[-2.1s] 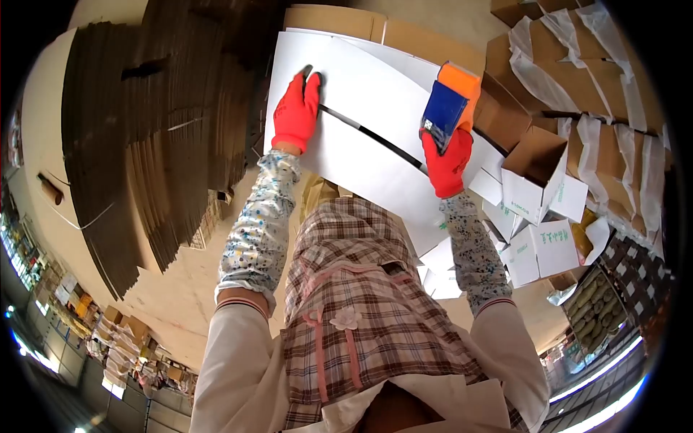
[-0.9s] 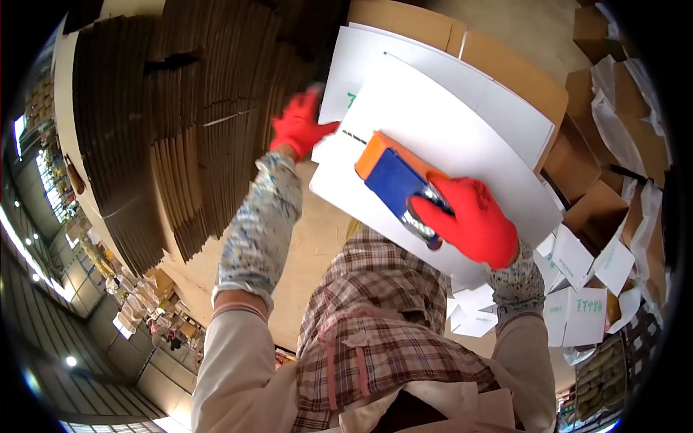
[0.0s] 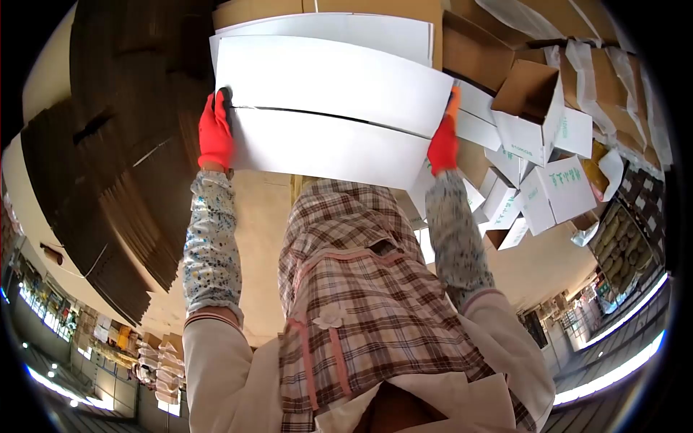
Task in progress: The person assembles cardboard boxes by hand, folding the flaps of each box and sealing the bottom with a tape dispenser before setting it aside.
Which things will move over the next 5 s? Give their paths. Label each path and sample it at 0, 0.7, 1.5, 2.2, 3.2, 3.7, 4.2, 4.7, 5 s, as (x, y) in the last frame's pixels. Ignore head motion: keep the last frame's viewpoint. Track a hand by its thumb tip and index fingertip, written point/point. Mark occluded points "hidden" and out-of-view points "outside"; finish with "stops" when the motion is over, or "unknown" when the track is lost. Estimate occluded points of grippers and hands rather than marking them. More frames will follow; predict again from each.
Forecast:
orange and blue tape dispenser: (453, 105) (444, 82) (372, 138) outside (319, 89) (259, 159) (251, 136) (461, 154) (444, 106)
white cardboard box with green print: (330, 114) (503, 212) stops
white cardboard box with green print: (346, 27) (331, 84) (274, 121) (327, 116) (295, 123) (277, 87) (277, 87) (317, 118) (321, 118)
left hand: (221, 100)/(218, 93) (234, 86)/(214, 93) (140, 149)/(125, 140) (276, 147)/(267, 115) (206, 102)/(207, 93) (189, 197)/(198, 160) (201, 116)/(193, 117) (212, 116)/(213, 108) (209, 115)/(211, 107)
right hand: (440, 130)/(442, 123) (423, 80)/(433, 86) (396, 192)/(392, 138) (356, 70)/(369, 24) (322, 137)/(317, 108) (293, 152)/(276, 142) (273, 144)/(276, 133) (468, 164)/(468, 159) (429, 127)/(428, 123)

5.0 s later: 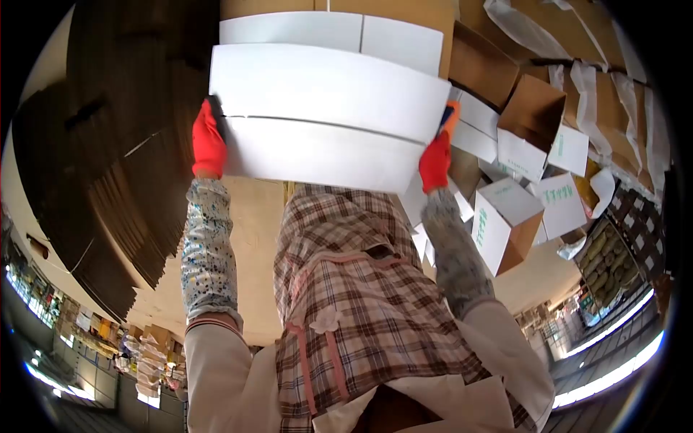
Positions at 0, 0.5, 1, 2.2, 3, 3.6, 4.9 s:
orange and blue tape dispenser: (448, 117) (489, 70) (457, 104) outside outside (246, 125) (445, 140)
white cardboard box with green print: (323, 119) (413, 185) stops
white cardboard box with green print: (336, 30) (336, 30) (319, 82) (303, 134) (301, 120) (282, 69) (307, 111)
left hand: (209, 108)/(212, 98) (352, 146)/(344, 120) (211, 88)/(209, 87) (241, 146)/(230, 111) (214, 86)/(194, 68) (158, 145)/(171, 95) (204, 103)/(203, 96)
right hand: (432, 137)/(430, 132) (478, 93)/(478, 83) (459, 96)/(465, 97) (325, 51)/(349, 21) (404, 25)/(418, 13) (280, 120)/(265, 112) (455, 157)/(453, 147)

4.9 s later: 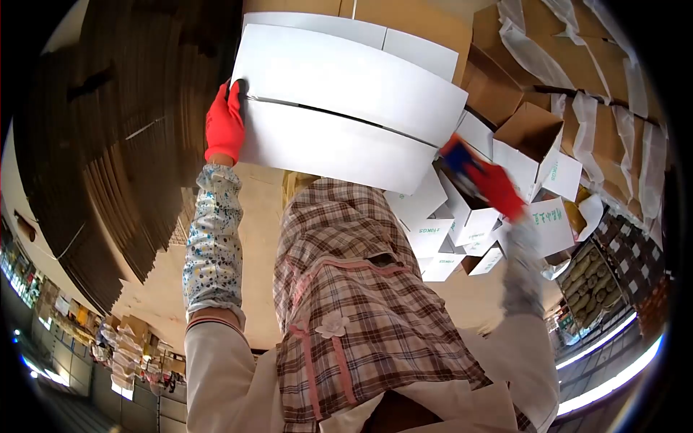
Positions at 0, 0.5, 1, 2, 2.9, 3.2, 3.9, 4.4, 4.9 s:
orange and blue tape dispenser: (460, 158) (473, 125) (482, 96) (391, 140) (393, 126) (311, 94) (480, 24) (421, 69) (288, 80)
white cardboard box with green print: (341, 114) (341, 114) (474, 279) stops
white cardboard box with green print: (363, 32) (363, 32) (363, 32) (283, 123) (343, 114) (336, 126) (332, 105) (318, 108) (327, 98)
left hand: (235, 88)/(232, 81) (230, 93)/(243, 92) (333, 100)/(313, 87) (165, 101)/(145, 93) (300, 136)/(294, 114) (244, 170)/(240, 148) (229, 75)/(225, 66) stops
right hand: (469, 175)/(467, 165) (439, 131)/(436, 129) (476, 106)/(475, 102) (411, 201)/(418, 150) (402, 156)/(409, 126) (327, 135)/(333, 110) (440, 53)/(457, 54) (394, 99)/(407, 87) (303, 116)/(299, 92)

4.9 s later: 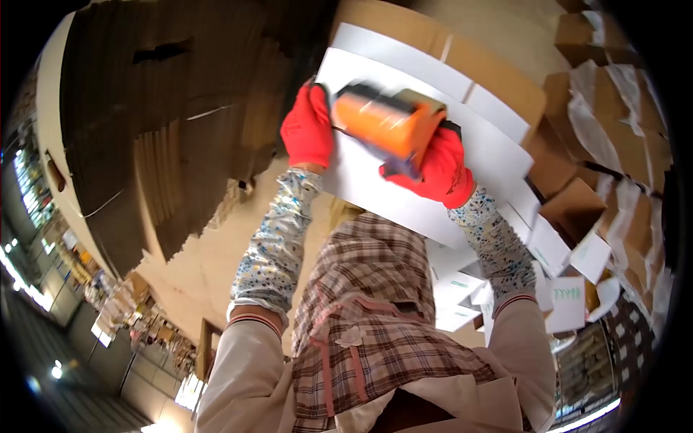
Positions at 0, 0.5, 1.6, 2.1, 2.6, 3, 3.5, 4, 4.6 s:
orange and blue tape dispenser: (388, 124) (368, 179) (537, 252) (538, 215) (537, 188) (511, 197) (467, 193) (557, 163) (442, 145)
white cardboard box with green print: (417, 152) (416, 127) (413, 156) (405, 148) (489, 293) stops
white cardboard box with green print: (428, 67) (428, 67) (428, 67) (428, 67) (428, 67) (423, 119) (369, 159) (398, 195) (413, 153)
left hand: (322, 93)/(313, 83) (321, 181)/(329, 134) (329, 114)/(314, 104) (337, 118)/(328, 106) (395, 127)/(372, 103) (330, 90)/(319, 84) (234, 86)/(217, 67) (246, 171)/(225, 133) (373, 174)/(370, 143)
right hand: (392, 167)/(397, 143) (398, 185)/(388, 175) (539, 255)/(536, 246) (499, 190)/(499, 186) (525, 190)/(528, 191) (521, 191)/(519, 188) (472, 258)/(487, 214) (521, 204)/(543, 196) (448, 191)/(454, 163)

